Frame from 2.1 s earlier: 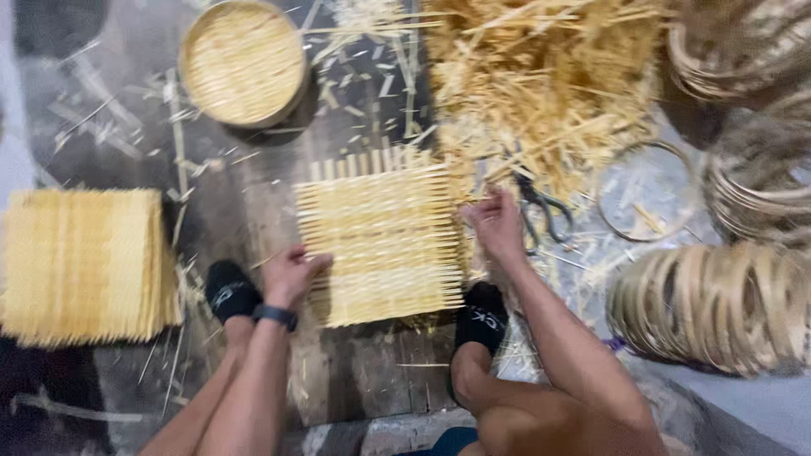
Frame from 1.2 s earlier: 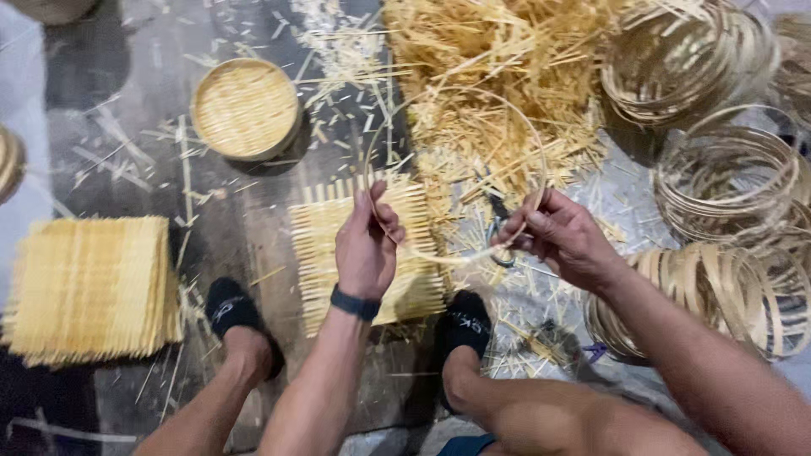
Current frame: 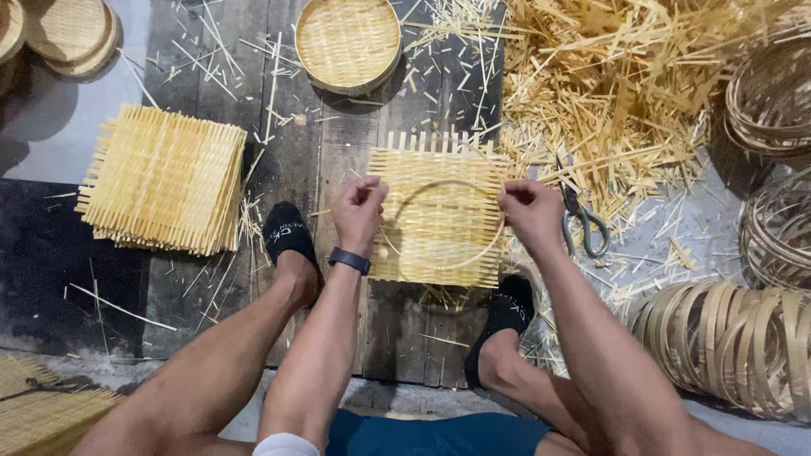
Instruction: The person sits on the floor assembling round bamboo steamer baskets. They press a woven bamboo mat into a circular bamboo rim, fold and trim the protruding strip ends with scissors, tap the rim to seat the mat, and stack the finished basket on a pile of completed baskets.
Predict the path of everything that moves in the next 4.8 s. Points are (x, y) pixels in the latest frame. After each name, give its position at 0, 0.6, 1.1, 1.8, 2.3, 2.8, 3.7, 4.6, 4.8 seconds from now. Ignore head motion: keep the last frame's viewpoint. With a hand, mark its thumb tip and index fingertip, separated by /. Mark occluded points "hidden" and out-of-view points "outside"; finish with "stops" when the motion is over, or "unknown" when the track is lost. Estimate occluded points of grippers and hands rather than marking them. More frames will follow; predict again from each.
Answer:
left hand: (376, 184)/(376, 190) (378, 215)/(374, 208) (382, 217)/(375, 210) (383, 218)/(377, 211) (436, 175)/(436, 170) (436, 168)/(435, 161) (432, 162)/(423, 176) (405, 170)/(404, 176) (404, 166)/(402, 183)
right hand: (500, 198)/(504, 190) (484, 214)/(492, 206) (484, 209)/(492, 205) (473, 222)/(487, 211) (421, 269)/(412, 235) (421, 262)/(409, 230) (451, 167)/(449, 165) (413, 152)/(424, 171) (417, 158)/(432, 180)

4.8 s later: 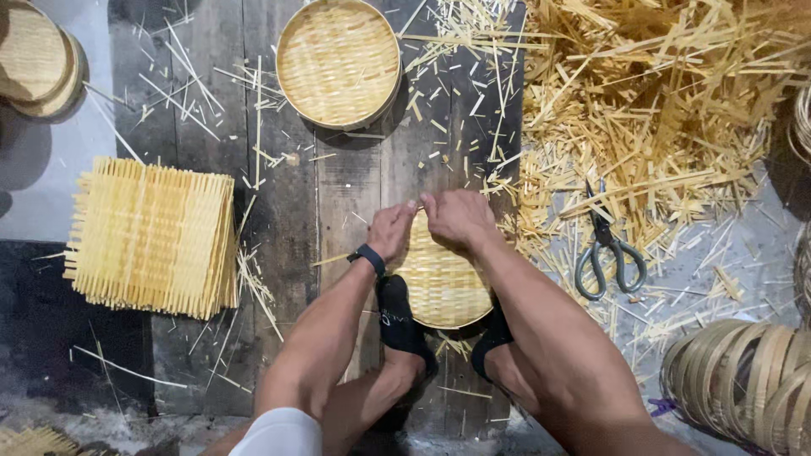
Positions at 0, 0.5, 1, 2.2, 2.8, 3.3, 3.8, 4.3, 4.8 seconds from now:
woven bamboo mat: (445, 269) (464, 241) (452, 248) (455, 260) (466, 266) (456, 274) stops
bamboo rim hoop: (444, 266) (465, 229) (447, 246) (452, 258) (465, 266) stops
round wooden mold: hidden hidden (443, 241) (460, 254) (474, 265) (461, 273) stops
large metal scissors: (604, 243) (604, 243) (597, 241) (548, 271) (522, 243) (533, 247) (525, 241) (518, 233) (525, 237)
left hand: (411, 201)/(410, 214) (452, 231)/(432, 213) (453, 273)/(398, 238) (470, 284)/(460, 221) (485, 298)/(476, 237) (495, 287)/(490, 262) (498, 271)/(453, 240) (494, 282)/(474, 236) (479, 307)/(490, 258)
right hand: (425, 198)/(443, 216) (689, 249)/(700, 252) (584, 273)/(624, 254) (538, 291)/(563, 301) (539, 251)/(557, 246) (550, 259)/(562, 245) (541, 261)/(561, 238) (537, 250)/(562, 233) (547, 252)/(558, 235)

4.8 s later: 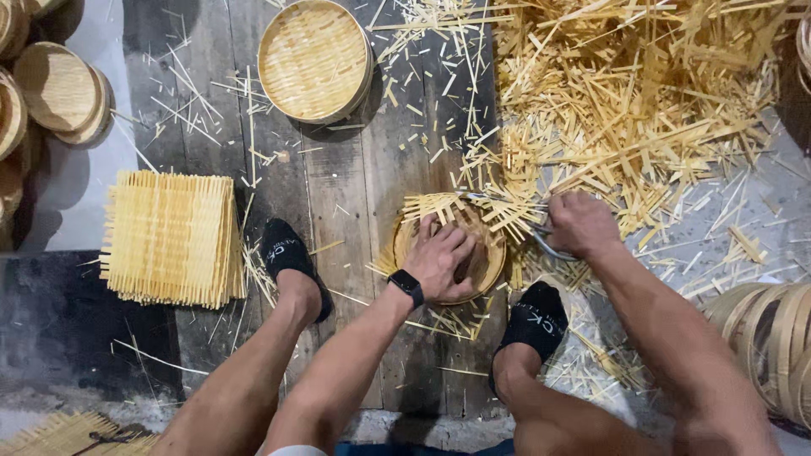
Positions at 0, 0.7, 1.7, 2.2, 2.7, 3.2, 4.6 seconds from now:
large metal scissors: (517, 213) (506, 214) (530, 220) (529, 215) (513, 213) (539, 206) (601, 182)
left hand: (469, 284)/(476, 234) (464, 295)/(482, 249) (471, 284)/(478, 226) (485, 241)/(445, 208) (482, 267)/(464, 214) (467, 287)/(478, 234) (412, 239)/(403, 234)
right hand: (541, 227)/(553, 209) (519, 233)/(546, 206) (535, 232)/(561, 219) (539, 227)/(557, 200) (533, 223)/(557, 217) (547, 207)/(562, 201) (505, 263)/(503, 264)

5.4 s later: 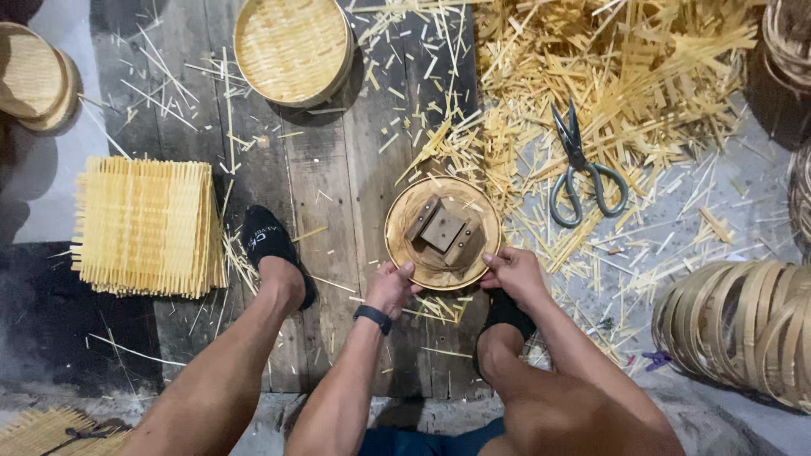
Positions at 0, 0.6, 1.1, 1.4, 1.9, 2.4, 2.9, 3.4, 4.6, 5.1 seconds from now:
woven bamboo mat: (442, 233) (448, 205) (395, 213) (390, 212) (304, 47) (288, 37) stops
bamboo rim hoop: (442, 233) (448, 205) (395, 213) (390, 212) (304, 47) (288, 37) stops
round wooden mold: (442, 231) (467, 223) (513, 235) (519, 242) (534, 247) (536, 248) (440, 216) (437, 215) (437, 215) hidden
woven bamboo mat: (146, 224) (146, 224) (146, 224) (146, 224) (146, 224) (146, 224) (146, 224) (143, 223) (102, 189) (419, 215)
left hand: (410, 260)/(415, 259) (430, 216)/(426, 195) (350, 165)/(351, 182) (446, 248)/(434, 215) (321, 124)/(332, 106) (309, 104)/(315, 83) (388, 200)/(389, 191) (217, 233)/(201, 232) (130, 228)/(104, 208) (412, 292)/(409, 255)
right hand: (484, 252)/(482, 261) (451, 239)/(480, 205) (536, 257)/(533, 228) (541, 264)/(541, 238) (558, 273)/(555, 244) (561, 268)/(561, 243) (489, 221)/(480, 218) (516, 254)/(505, 257) (516, 243)/(503, 243) (488, 223)/(492, 213)

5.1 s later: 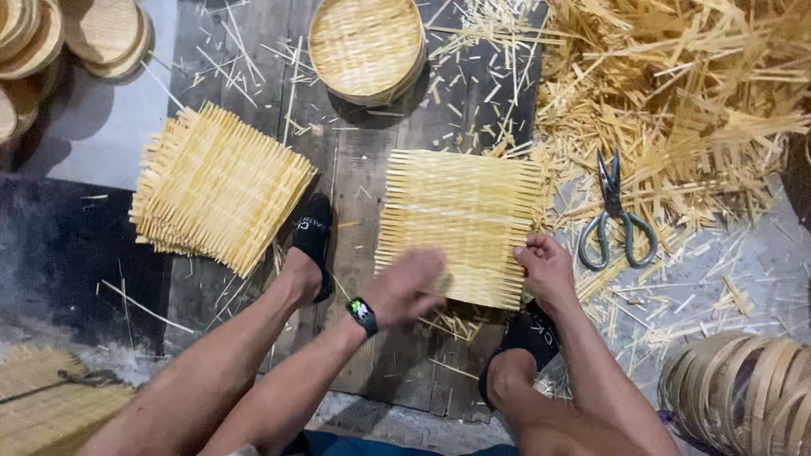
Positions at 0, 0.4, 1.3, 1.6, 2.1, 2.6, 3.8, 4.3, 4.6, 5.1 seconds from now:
bamboo rim hoop: hidden hidden outside outside (558, 349) (495, 361) (484, 266) (488, 213) (465, 205) (460, 229)
left hand: (433, 301)/(439, 264) (390, 227)/(383, 224) (349, 201)/(325, 185) (396, 186)/(383, 160) (503, 254)/(507, 260) (450, 202)/(442, 261) (429, 179)/(423, 205) (399, 194)/(414, 214) (382, 199)/(396, 186) (403, 220)/(399, 212)
right hand: (516, 250)/(520, 242) (510, 253)/(516, 243) outside outside (562, 291)/(580, 263) (458, 265)/(479, 259) (571, 202)/(535, 219) (590, 201)/(559, 207) (541, 218)/(544, 207) (521, 236)/(525, 226)

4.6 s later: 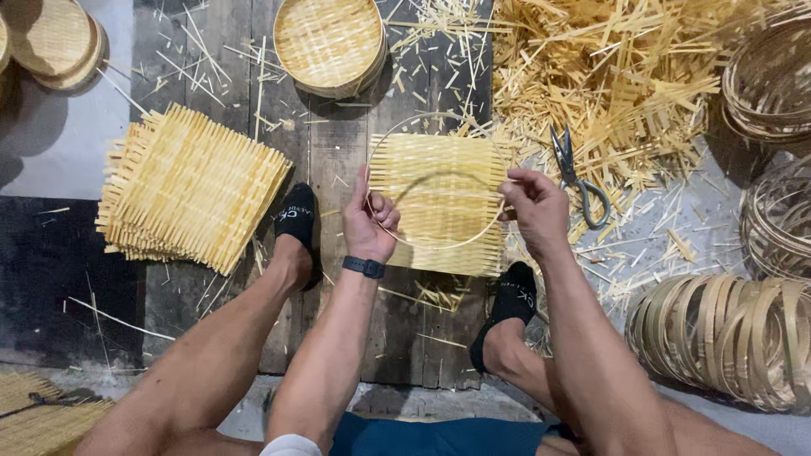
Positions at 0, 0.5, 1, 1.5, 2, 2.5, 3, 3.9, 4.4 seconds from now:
bamboo rim hoop: (437, 181) (435, 208) (433, 205) (435, 206) stops
left hand: (359, 182)/(371, 170) (380, 205)/(375, 199) (382, 204)/(373, 197) (382, 206)/(368, 196) (381, 205)/(375, 205) (382, 208)/(372, 203) (385, 214)/(375, 206) (431, 155)/(431, 147) (428, 154)/(427, 162)
right hand: (508, 186)/(509, 176) (491, 209)/(494, 200) (489, 201)/(496, 195) (490, 202)/(497, 197) (487, 202)/(492, 206) (490, 200)/(495, 195) (484, 203)/(492, 196) (400, 260)/(402, 220) (449, 157)/(448, 154)

